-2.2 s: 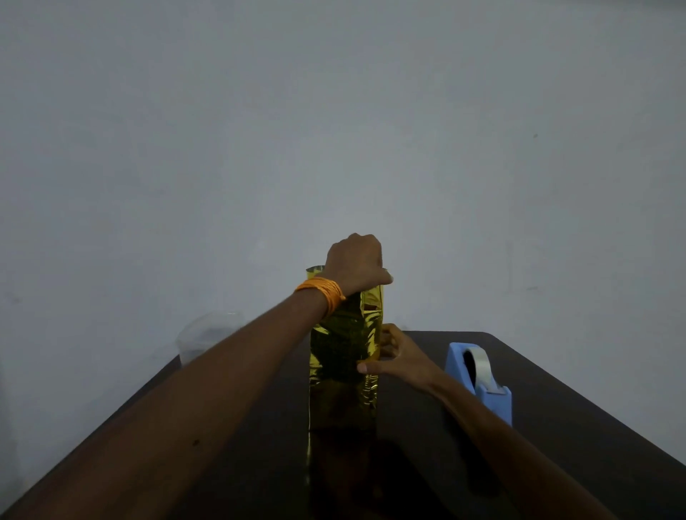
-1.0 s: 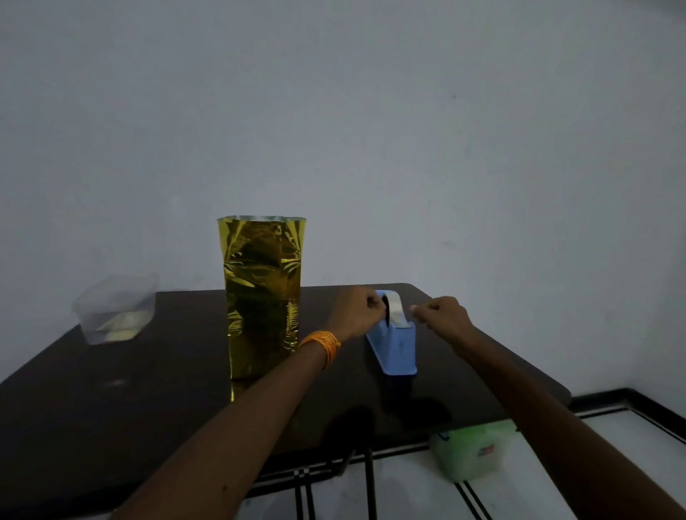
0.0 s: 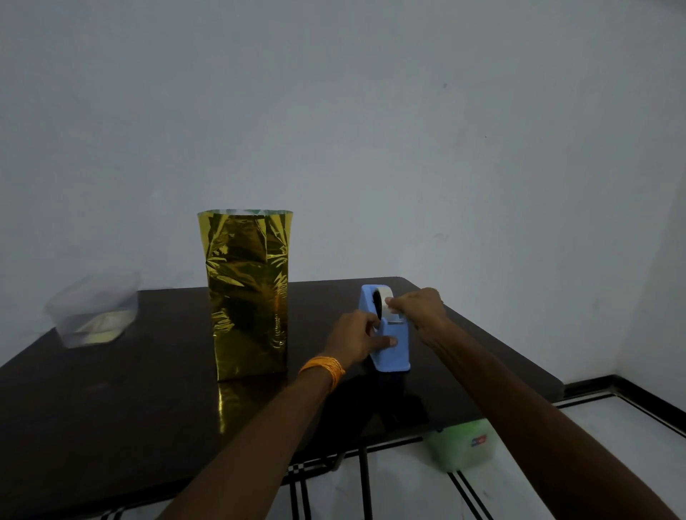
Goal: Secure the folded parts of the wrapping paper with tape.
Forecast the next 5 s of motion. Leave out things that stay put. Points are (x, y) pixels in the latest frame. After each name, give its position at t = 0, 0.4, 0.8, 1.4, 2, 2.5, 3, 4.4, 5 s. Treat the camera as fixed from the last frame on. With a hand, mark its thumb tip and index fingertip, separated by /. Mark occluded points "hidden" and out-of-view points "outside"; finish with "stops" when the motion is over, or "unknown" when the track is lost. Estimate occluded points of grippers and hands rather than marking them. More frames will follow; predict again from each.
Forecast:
piece of clear tape: hidden (394, 318) (395, 330) (373, 279) (292, 211) (265, 209) (252, 207) (268, 208) (262, 211)
left hand: (396, 338)/(379, 331) (395, 339)/(377, 335) (395, 338)/(378, 330) (339, 277)/(349, 268) (267, 236)/(259, 225) (254, 211)/(247, 226) (240, 210)/(249, 215) (258, 247)/(258, 246) (261, 253)/(258, 244)
right hand: (387, 302)/(391, 309) (395, 317)/(404, 326) (396, 332)/(403, 344) (376, 279)/(375, 278) (297, 238)/(295, 216) (273, 222)/(265, 210) (266, 225)/(252, 208) (256, 248)/(268, 210) (261, 246)/(263, 215)

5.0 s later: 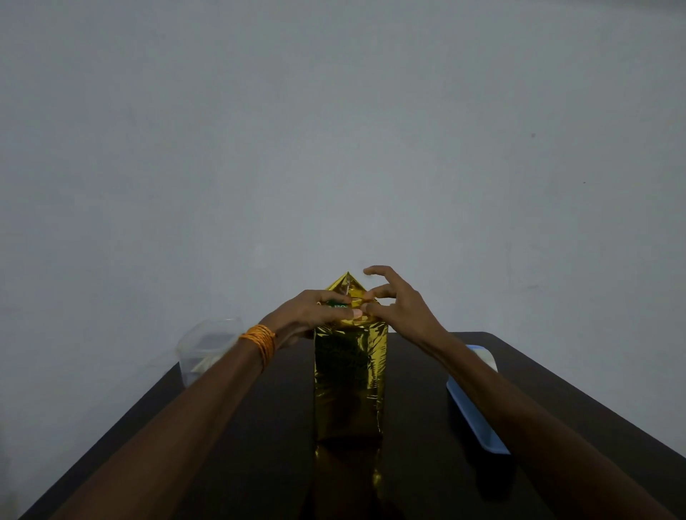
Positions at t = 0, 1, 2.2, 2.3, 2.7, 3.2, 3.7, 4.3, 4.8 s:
piece of clear tape: (364, 271) (348, 257) (367, 280) hidden hidden hidden hidden hidden hidden
left hand: (367, 314)/(358, 302) (361, 310)/(354, 299) (364, 310)/(355, 300) (361, 310)/(355, 300) (355, 286)/(351, 276) (342, 302)/(332, 276) (336, 297)/(327, 275) (381, 253)/(378, 241) (478, 366)/(479, 367)
right hand: (363, 305)/(365, 275) (348, 286)/(348, 257) (356, 294)/(366, 281) (353, 299)/(362, 291) (357, 302)/(362, 299) (361, 305)/(363, 301) (364, 306)/(365, 306) (406, 278)/(408, 286) (509, 371)/(527, 388)

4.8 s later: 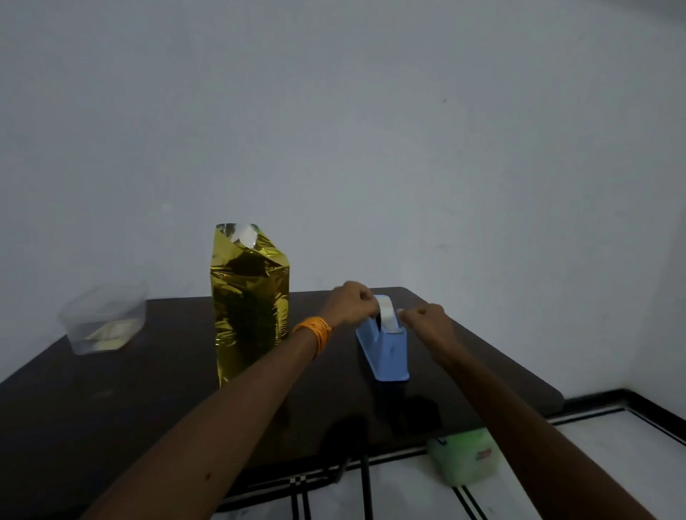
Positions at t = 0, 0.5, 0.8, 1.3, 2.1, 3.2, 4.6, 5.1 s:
piece of clear tape: hidden hidden hidden (394, 337) (391, 316) (276, 230) (273, 230) (275, 223)
left hand: (374, 309)/(376, 311) (393, 349)/(377, 348) (394, 350)/(380, 340) (395, 350)/(376, 347) (355, 308)/(368, 296) (236, 215)/(240, 216) (256, 263)/(256, 256) (259, 272)/(256, 258)
right hand: (402, 313)/(413, 325) (389, 325)/(395, 329) (389, 314)/(393, 325) (393, 335)/(398, 349) (394, 319)/(392, 318) (278, 244)/(276, 230) (277, 243)/(274, 229) (275, 238)/(274, 223)

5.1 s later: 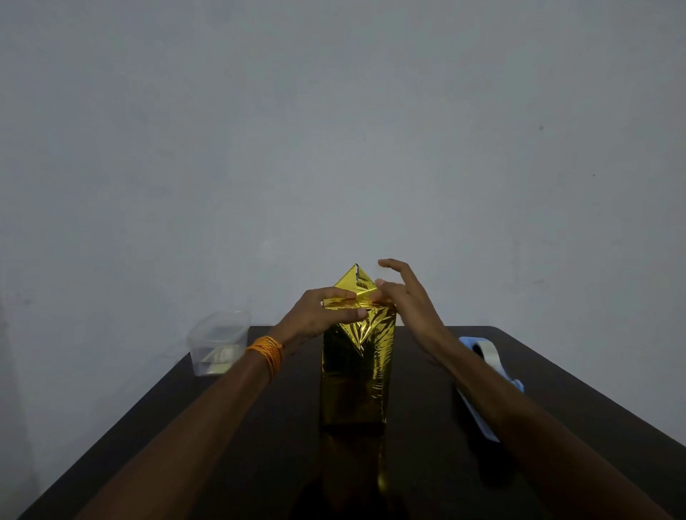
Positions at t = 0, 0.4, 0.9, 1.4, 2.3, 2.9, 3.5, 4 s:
piece of clear tape: (379, 263) (376, 278) (360, 246) (339, 257) (370, 275) hidden hidden hidden
left hand: (364, 311)/(357, 295) (362, 312)/(356, 295) (365, 309)/(356, 290) (364, 310)/(356, 291) (365, 310)/(356, 291) (360, 304)/(339, 273) (348, 306)/(343, 273) (339, 270)/(337, 255)
right hand: (380, 278)/(378, 263) (380, 283)/(378, 282) (361, 280)/(359, 247) (353, 293)/(340, 258) (359, 289)/(368, 278) (359, 297)/(371, 288) (360, 297)/(371, 289) (382, 267)/(383, 275)

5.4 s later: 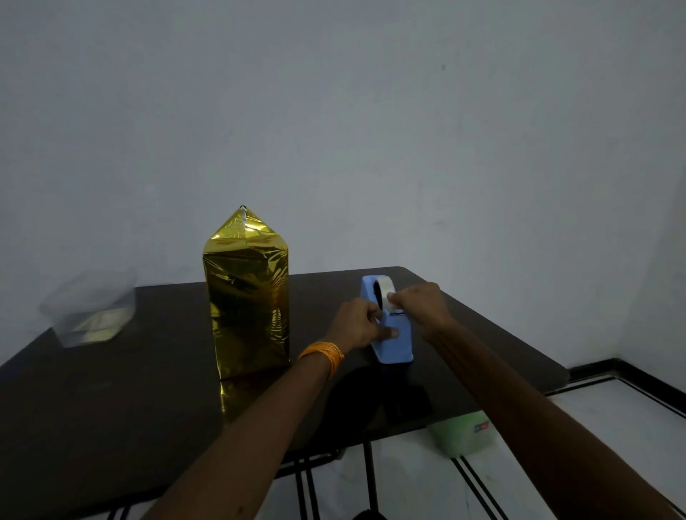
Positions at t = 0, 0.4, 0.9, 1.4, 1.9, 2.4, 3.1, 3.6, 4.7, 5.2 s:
piece of clear tape: hidden hidden (396, 317) (410, 336) hidden hidden hidden hidden hidden hidden
left hand: (396, 334)/(380, 327) (397, 334)/(380, 319) (396, 332)/(381, 319) (390, 345)/(381, 317) (317, 194)/(328, 184) (229, 260)/(241, 219) (247, 196)/(248, 205) (253, 206)/(252, 207) (246, 204)/(245, 207) (245, 205)/(244, 205)
right hand: (392, 300)/(397, 308) (394, 300)/(399, 310) (397, 318)/(400, 328) (410, 338)/(415, 349) (329, 263)/(333, 241) (261, 254)/(263, 208) (260, 233)/(270, 198) (258, 214)/(267, 182) (255, 220)/(274, 169) (251, 214)/(262, 174)

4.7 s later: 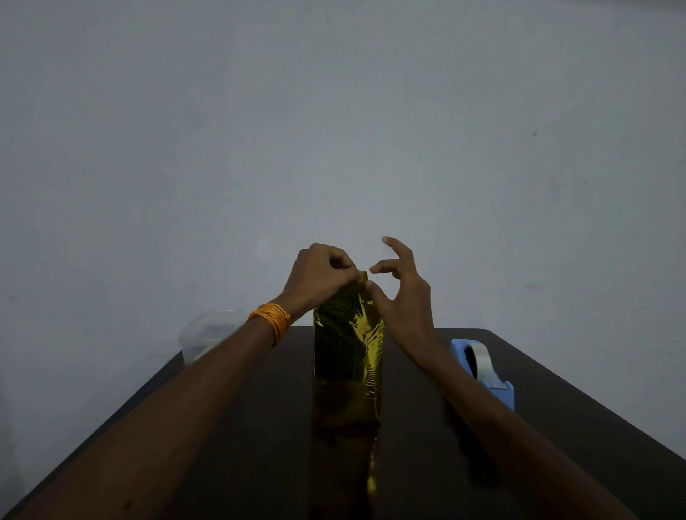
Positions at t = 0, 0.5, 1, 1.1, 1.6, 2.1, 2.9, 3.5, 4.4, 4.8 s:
left hand: (358, 267)/(356, 269) (358, 268)/(356, 268) (360, 268)/(359, 268) (361, 268)/(359, 268) (359, 269)/(357, 271) (360, 286)/(357, 286) (353, 295)/(350, 289) (337, 297)/(329, 277) (345, 295)/(356, 292) (342, 293)/(354, 292)
right hand: (366, 282)/(387, 239) (363, 277)/(375, 242) (361, 274)/(377, 241) (363, 274)/(377, 244) (386, 294)/(387, 269) (395, 299)/(395, 276) (356, 297)/(382, 270) (358, 301)/(378, 278) (359, 301)/(382, 279) (379, 277)/(395, 272)

